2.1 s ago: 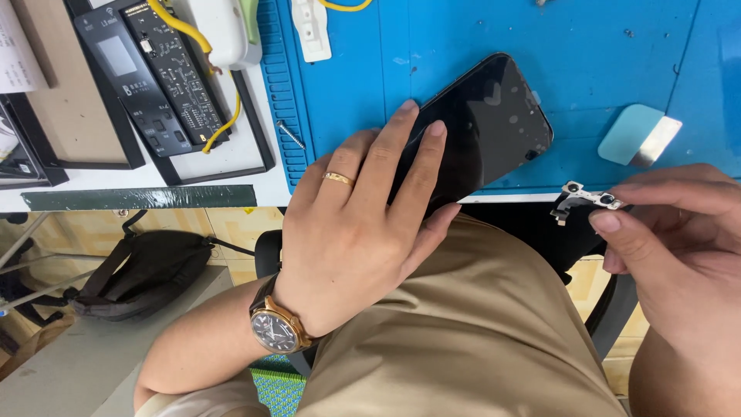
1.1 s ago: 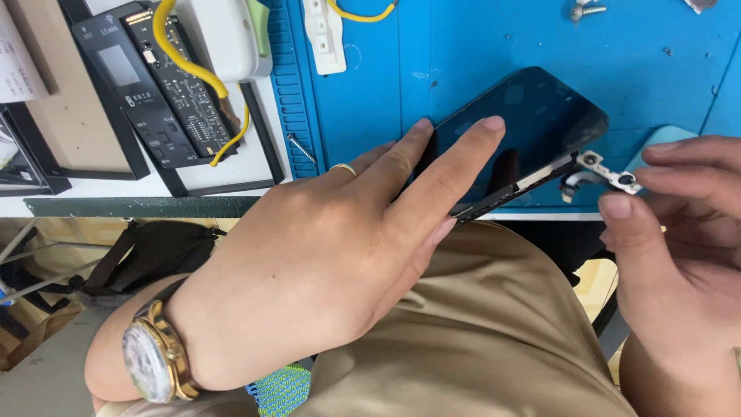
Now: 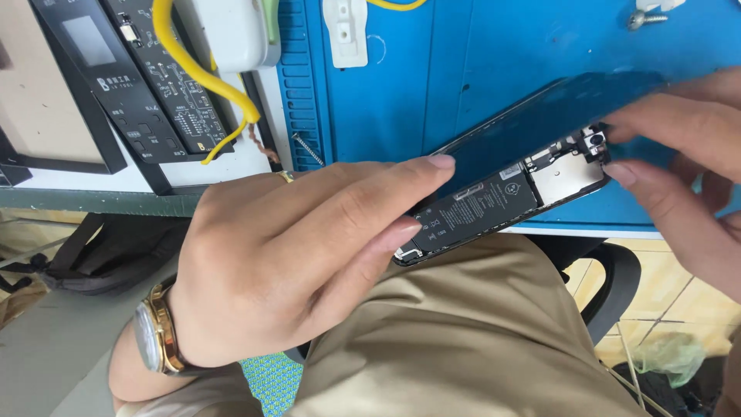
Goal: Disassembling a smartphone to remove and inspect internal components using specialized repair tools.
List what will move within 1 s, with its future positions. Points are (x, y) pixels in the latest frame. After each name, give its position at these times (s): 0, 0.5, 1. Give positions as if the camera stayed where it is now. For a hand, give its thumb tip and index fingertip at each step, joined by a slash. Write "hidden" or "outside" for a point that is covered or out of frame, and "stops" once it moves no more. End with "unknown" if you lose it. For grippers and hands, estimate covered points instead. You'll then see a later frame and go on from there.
left hand: (402, 221)/(433, 171) (380, 215)/(409, 180) (372, 205)/(405, 173)
right hand: (625, 163)/(605, 119) (604, 156)/(611, 122) (620, 137)/(608, 94)

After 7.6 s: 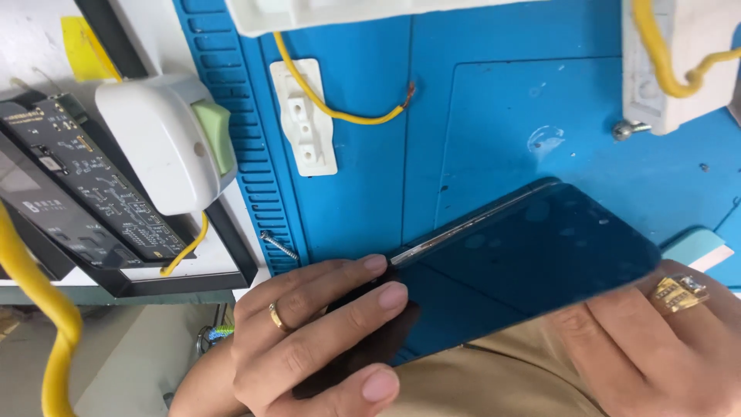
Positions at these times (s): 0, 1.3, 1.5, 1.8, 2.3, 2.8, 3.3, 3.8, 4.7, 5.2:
black smartphone: (492, 276) (489, 269) (495, 266) (501, 269) (504, 264) (503, 264) (518, 266) (511, 276) (504, 266) (336, 315)
left hand: (388, 380)/(392, 363) (375, 362)/(383, 366) (374, 366)/(383, 365) (388, 374)/(389, 367) (383, 363)/(392, 362) (393, 369)/(396, 371) (408, 392)/(413, 367) (397, 390)/(391, 354) outside/(394, 350) (334, 399)/(342, 356)
right hand: (557, 310)/(564, 296) (534, 304)/(541, 278) (496, 309)/(496, 277) (463, 318)/(486, 293) (491, 318)/(505, 301) (492, 318)/(498, 292) (532, 318)/(536, 304) (539, 324)/(546, 306) (569, 255)/(573, 260) unknown

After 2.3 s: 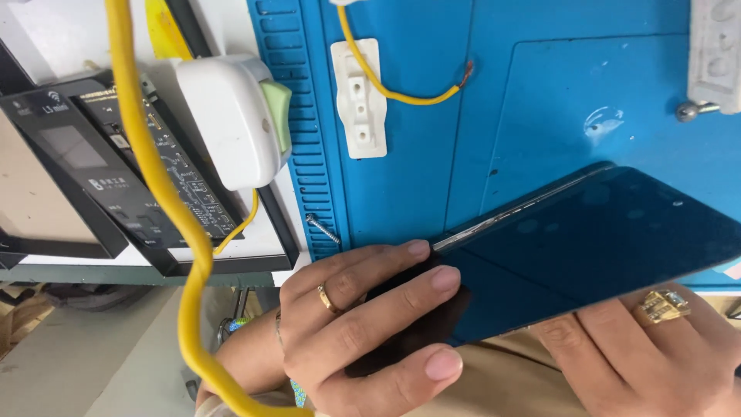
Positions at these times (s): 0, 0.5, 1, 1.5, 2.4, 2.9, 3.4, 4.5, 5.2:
black smartphone: (550, 261) (551, 261) (569, 263) (559, 273) (549, 264) (393, 304) (575, 266) (592, 278) (553, 272)
left hand: (435, 354)/(447, 352) (445, 360)/(455, 360) (462, 383)/(475, 356) (450, 381)/(449, 344) outside/(449, 340) (391, 385)/(398, 345) outside/(455, 333) outside/(471, 319) (492, 403)/(471, 314)
right hand: (529, 317)/(544, 301) (532, 316)/(538, 290) (576, 317)/(581, 303) (582, 324)/(590, 306) (610, 255)/(615, 261) unknown

